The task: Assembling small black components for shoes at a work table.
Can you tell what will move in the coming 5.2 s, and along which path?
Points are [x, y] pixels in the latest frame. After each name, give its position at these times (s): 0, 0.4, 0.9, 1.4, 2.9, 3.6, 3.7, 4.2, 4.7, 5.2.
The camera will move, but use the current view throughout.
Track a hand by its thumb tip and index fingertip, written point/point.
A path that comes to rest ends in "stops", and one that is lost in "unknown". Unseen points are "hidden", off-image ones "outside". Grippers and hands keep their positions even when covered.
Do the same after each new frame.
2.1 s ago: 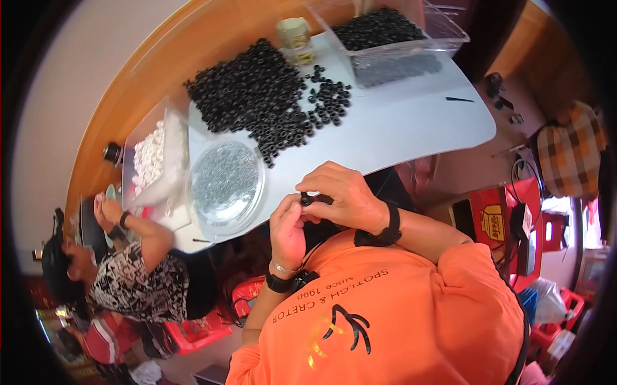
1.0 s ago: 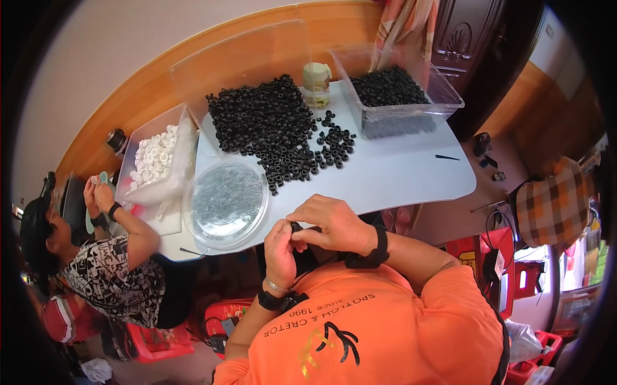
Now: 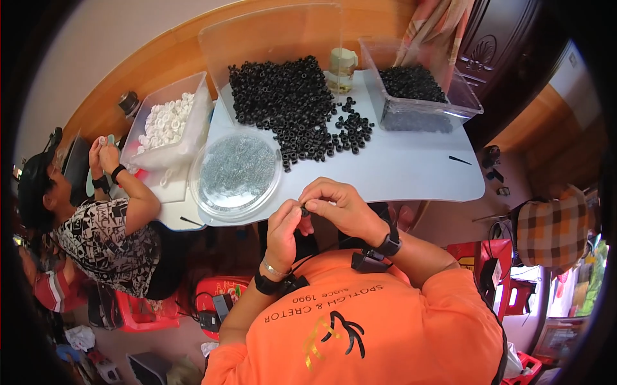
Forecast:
small black plastic component: [305, 209] [404, 55] hidden hidden hidden hidden hidden hidden hidden hidden
small black plastic ring: hidden hidden hidden [317, 196] [240, 215] [263, 194] [268, 196] [280, 207] [275, 210] [280, 212]
left hand: [294, 207]/[307, 215] [286, 204]/[301, 208] [288, 207]/[301, 212] [298, 203]/[316, 205] [234, 216]/[244, 215] [257, 196]/[268, 195] [261, 198]/[272, 196] [273, 209]/[283, 209] [269, 210]/[279, 210] [275, 214]/[283, 214]
right hand: [311, 204]/[307, 209] [415, 65]/[415, 52] [357, 151]/[360, 146] [319, 201]/[316, 189] [246, 191]/[245, 189] [262, 179]/[259, 181] [267, 188]/[265, 192] [299, 210]/[296, 200] [327, 155]/[325, 153] [320, 160]/[320, 157]

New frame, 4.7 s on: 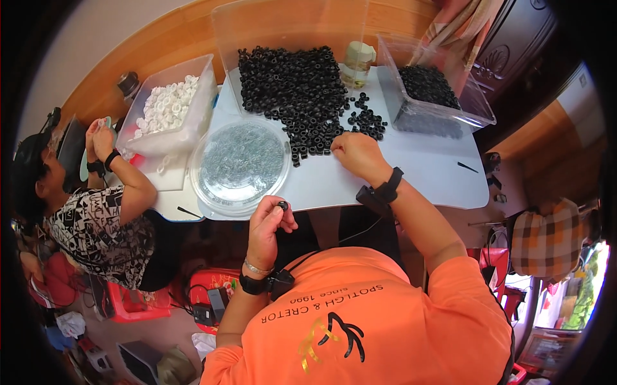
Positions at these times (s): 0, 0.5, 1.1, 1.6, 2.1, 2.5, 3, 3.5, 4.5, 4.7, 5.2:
small black plastic ring: [282, 206] [288, 209] [311, 204] [311, 205] [309, 206] [311, 207] [315, 210] [316, 209] hidden hidden hidden
small black plastic insert: hidden hidden [312, 190] [312, 192] [310, 200] [310, 200] [313, 202] [316, 204] hidden hidden hidden
left hand: [277, 207]/[286, 207] [283, 211]/[291, 211] [306, 204]/[315, 204] [307, 206]/[315, 204] [307, 208]/[311, 205] [304, 206]/[311, 207] [306, 205]/[317, 207] [306, 208]/[322, 214] [292, 205]/[307, 207] [290, 207]/[305, 211] [293, 201]/[308, 203]
right hand: [338, 151]/[335, 148] [330, 156]/[330, 152] [318, 185]/[311, 185] [316, 186]/[313, 188] [315, 197]/[314, 196] [319, 213]/[315, 196] [319, 217]/[315, 201] [321, 213]/[321, 200] [393, 96]/[391, 86] [339, 132]/[341, 127] [331, 168]/[328, 153]

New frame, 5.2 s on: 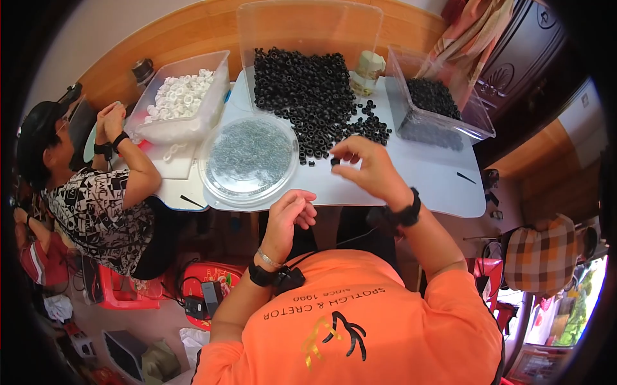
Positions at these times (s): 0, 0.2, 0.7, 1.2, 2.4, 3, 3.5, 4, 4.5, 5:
small black plastic ring: [335, 162] [324, 197] [318, 202] [309, 205] [288, 216] [255, 168] [258, 157] [257, 157] [273, 165] [289, 175]
left hand: [299, 197]/[313, 200] [313, 197]/[326, 197] [311, 200]/[322, 201] [302, 206]/[312, 206] [286, 218]/[294, 217] [250, 169]/[259, 167] [251, 157]/[262, 158] [251, 156]/[261, 159] [267, 163]/[279, 164] [283, 174]/[294, 178]
right hand: [338, 168]/[336, 154] [329, 203]/[326, 188] [323, 208]/[318, 198] [312, 212]/[309, 199] [262, 162]/[269, 160] [264, 155]/[264, 156] [269, 150]/[269, 153] [276, 140]/[272, 144] [287, 155]/[284, 158] [298, 166]/[295, 166]

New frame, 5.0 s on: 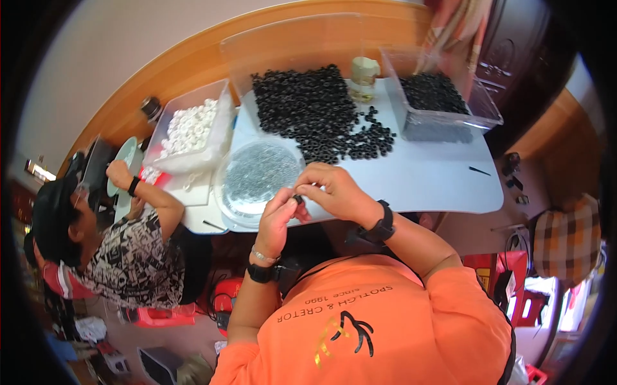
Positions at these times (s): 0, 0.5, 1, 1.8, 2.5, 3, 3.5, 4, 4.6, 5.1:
small black plastic ring: [297, 198] [296, 207] [295, 215] [308, 212] [336, 188] [308, 195] [262, 210] [261, 219] [266, 219] [263, 223]
left hand: [291, 199]/[302, 200] [295, 207]/[307, 207] [295, 214]/[304, 214] [304, 214]/[313, 214] [336, 192]/[340, 192] [306, 199]/[314, 197] [258, 212]/[264, 208] [254, 219]/[264, 221] [258, 218]/[270, 219] [256, 223]/[268, 224]
right hand: [302, 191]/[300, 191] [310, 220]/[303, 203] [352, 163]/[347, 160] [364, 158]/[361, 153] [398, 192]/[393, 189] [386, 210]/[380, 209] [272, 241]/[268, 236] [258, 348]/[234, 335] [275, 341]/[256, 331] [278, 337]/[261, 331]

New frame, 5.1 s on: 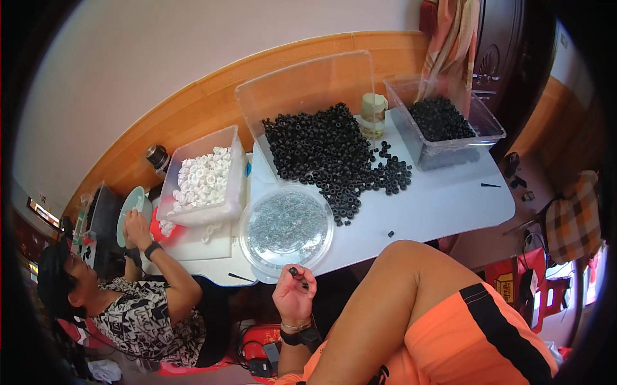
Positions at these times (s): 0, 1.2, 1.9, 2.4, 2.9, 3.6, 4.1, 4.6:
small black plastic ring: [293, 271] [310, 253] [320, 228] [354, 227] [370, 238] [380, 254] stops
small black plastic insert: [306, 286] [320, 272] [346, 257] [367, 245] [374, 244] [384, 242] [385, 237] [382, 246]
left hand: [286, 272]/[298, 272] [301, 255]/[312, 255] [323, 237]/[325, 232] [348, 228]/[361, 228] [363, 241]/[372, 235] [379, 257]/[384, 251] stops
right hand: [345, 383]/[324, 381] outside [387, 265]/[379, 261] [391, 244]/[387, 237] [382, 242]/[382, 238] [389, 242]/[380, 240] [390, 236]/[382, 232] [388, 246]/[378, 243]

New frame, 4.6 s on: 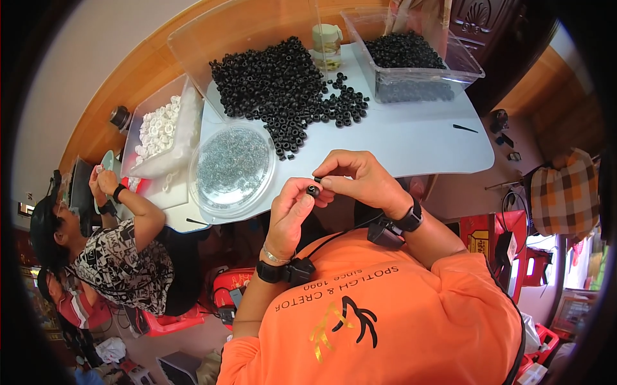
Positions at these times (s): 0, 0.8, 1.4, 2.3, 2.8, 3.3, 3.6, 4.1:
left hand: [309, 194]/[319, 189] [311, 200]/[321, 193] [308, 198]/[316, 191] [307, 193]/[314, 194] [311, 190]/[329, 191] stops
right hand: [325, 180]/[314, 176] [320, 178]/[310, 177] [316, 182]/[313, 177] [322, 201]/[314, 183] [327, 195]/[321, 179] [330, 194]/[326, 179] stops

